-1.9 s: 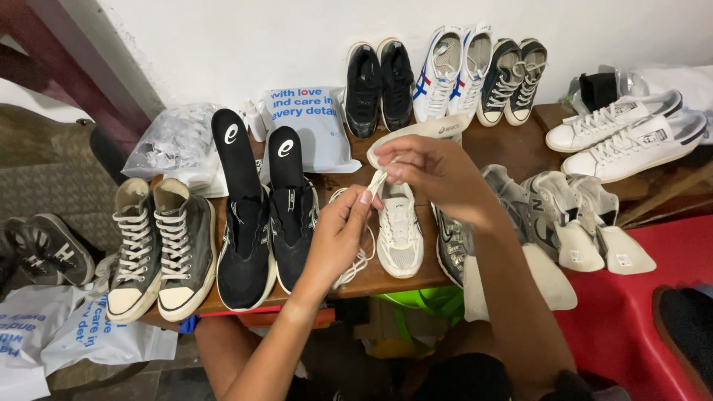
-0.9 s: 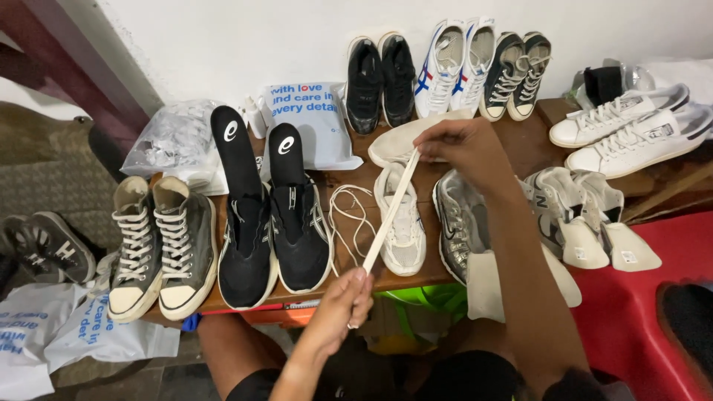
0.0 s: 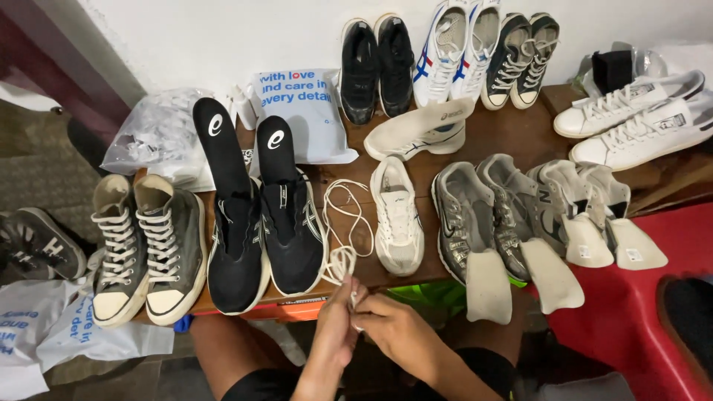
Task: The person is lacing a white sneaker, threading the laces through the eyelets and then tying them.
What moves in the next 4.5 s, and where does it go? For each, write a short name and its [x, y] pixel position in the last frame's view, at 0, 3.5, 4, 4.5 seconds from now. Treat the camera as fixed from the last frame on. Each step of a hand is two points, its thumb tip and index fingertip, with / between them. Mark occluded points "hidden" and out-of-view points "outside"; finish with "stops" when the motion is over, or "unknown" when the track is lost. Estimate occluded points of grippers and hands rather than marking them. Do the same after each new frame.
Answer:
beige Asics insole: [418, 126] [427, 107] [419, 104] [420, 84]
right hand: [360, 328]/[351, 319] [443, 130]/[437, 120] [422, 101]/[416, 91] [433, 71]/[423, 67]

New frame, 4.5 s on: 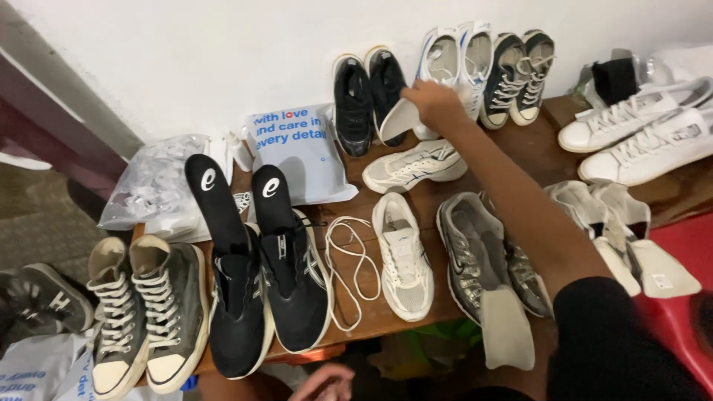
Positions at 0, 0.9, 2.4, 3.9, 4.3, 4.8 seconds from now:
white shoelace: [351, 268] [351, 268] [341, 268] [372, 156] [357, 284] [349, 294]
beige Asics insole: [405, 115] [409, 157] [416, 157] stops
left hand: [336, 390]/[350, 376] [425, 283]/[406, 244] [298, 254]/[312, 246] [259, 258]/[264, 271] [324, 222]/[343, 201] [371, 235]/[369, 211]
right hand: [418, 98]/[407, 95] [405, 184]/[383, 138] [347, 210]/[347, 214] [527, 32]/[522, 32] [358, 213]/[346, 215] [377, 237]/[377, 238]

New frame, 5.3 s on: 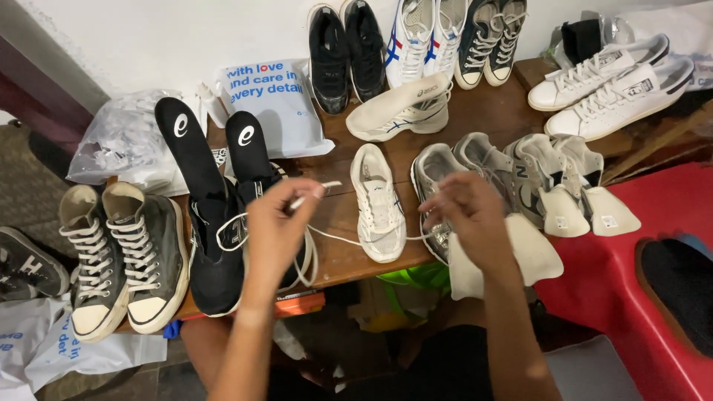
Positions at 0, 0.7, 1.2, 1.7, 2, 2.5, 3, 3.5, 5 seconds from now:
white shoelace: [312, 234] [279, 221] [279, 216] [278, 220] [280, 218] [276, 215] [280, 218] stops
left hand: [320, 195]/[322, 188] [362, 233]/[362, 235] [363, 233]/[364, 235] [365, 233]/[366, 237] [370, 231]/[366, 235] [368, 225]/[361, 197] [371, 226]/[368, 210] [369, 213]/[368, 206] [359, 207]/[364, 196]
right hand: [440, 197]/[441, 184] [398, 234]/[397, 236] [374, 224]/[372, 219] [376, 221]/[373, 219] [375, 221]/[373, 219] [377, 215]/[376, 214] [380, 216]/[378, 217] [402, 219]/[401, 217] [384, 220]/[377, 218]

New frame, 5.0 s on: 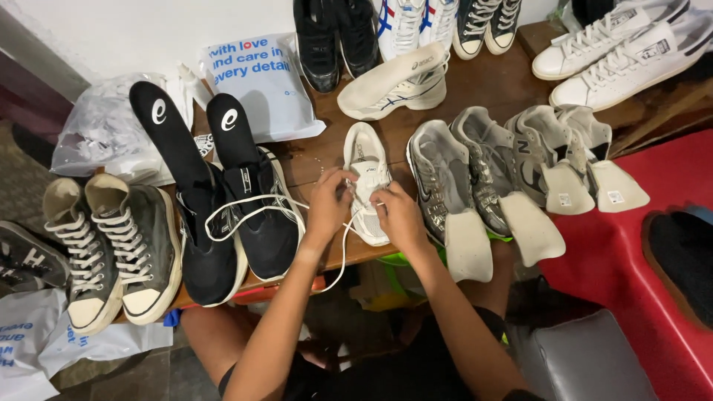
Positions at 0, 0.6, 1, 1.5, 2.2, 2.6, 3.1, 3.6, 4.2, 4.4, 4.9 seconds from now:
left hand: [353, 192]/[358, 180] [349, 193]/[354, 183] [349, 193]/[355, 183] [353, 196]/[366, 195] [354, 197]/[362, 201] [353, 194]/[358, 198] [352, 193]/[357, 200] [385, 191]/[382, 182] [366, 203]/[371, 188] [363, 209]/[367, 202] [375, 211]/[379, 206]
right hand: [380, 206]/[372, 204] [378, 208]/[361, 197] [375, 207]/[369, 203] [372, 206]/[369, 200] [371, 208]/[366, 202] [369, 208]/[365, 206] [380, 186]/[382, 188] [390, 175]/[393, 174] [389, 211]/[387, 210] [384, 211]/[383, 209] [389, 213]/[389, 210]

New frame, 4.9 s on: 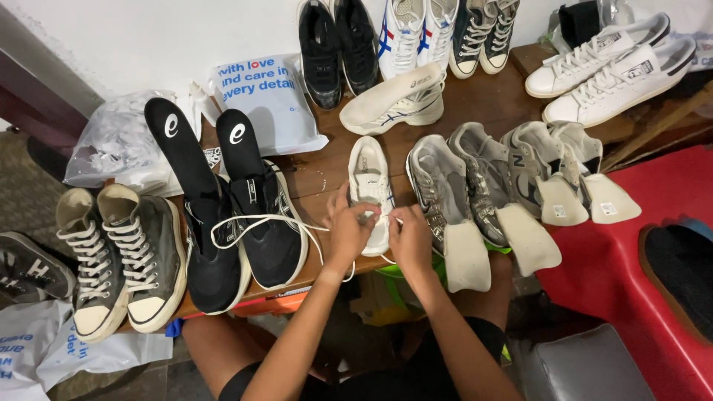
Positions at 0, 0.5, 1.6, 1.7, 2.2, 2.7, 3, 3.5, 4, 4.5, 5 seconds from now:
left hand: [377, 220]/[381, 216] [379, 219]/[384, 215] [360, 194]/[371, 195] [356, 188]/[368, 187] [377, 188]/[378, 184] [362, 199]/[363, 193] [368, 197]/[368, 195] [367, 192]/[367, 187] [372, 199]/[373, 195] [371, 200]/[374, 194] [389, 226]/[362, 182]
right hand: [391, 222]/[391, 219] [388, 226]/[388, 220] [353, 260]/[354, 247] [358, 262]/[359, 248] [373, 198]/[377, 184] [374, 184]/[368, 186] [374, 185]/[369, 184] [378, 187]/[374, 176] [375, 186]/[372, 180] [369, 193]/[368, 187] [375, 185]/[371, 186]

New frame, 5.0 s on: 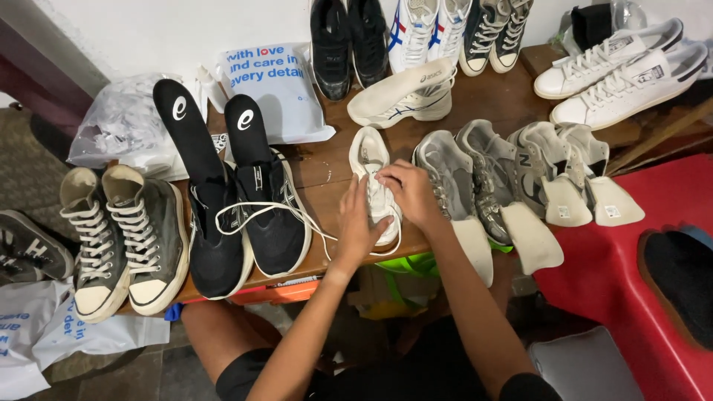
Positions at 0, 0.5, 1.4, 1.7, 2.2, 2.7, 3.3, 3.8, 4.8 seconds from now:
white shoelace: [301, 214] [297, 214] [300, 223] [345, 191] [374, 123] [340, 220] [333, 215] [335, 213] [371, 170]
left hand: [391, 220]/[366, 176] [387, 224]/[365, 181] [359, 258]/[353, 248] [341, 186]/[342, 183] [341, 89]/[328, 38] [347, 274]/[344, 265] [381, 259]/[371, 234] [383, 246]/[394, 228] [383, 249]/[393, 230]
right hand: [380, 179]/[375, 180] [366, 168]/[367, 171] [380, 164]/[380, 167] [378, 162]/[378, 166] [378, 158]/[377, 157] [381, 164]/[376, 162] [372, 162]/[370, 163] [374, 153]/[369, 154] [380, 1]/[372, 1]

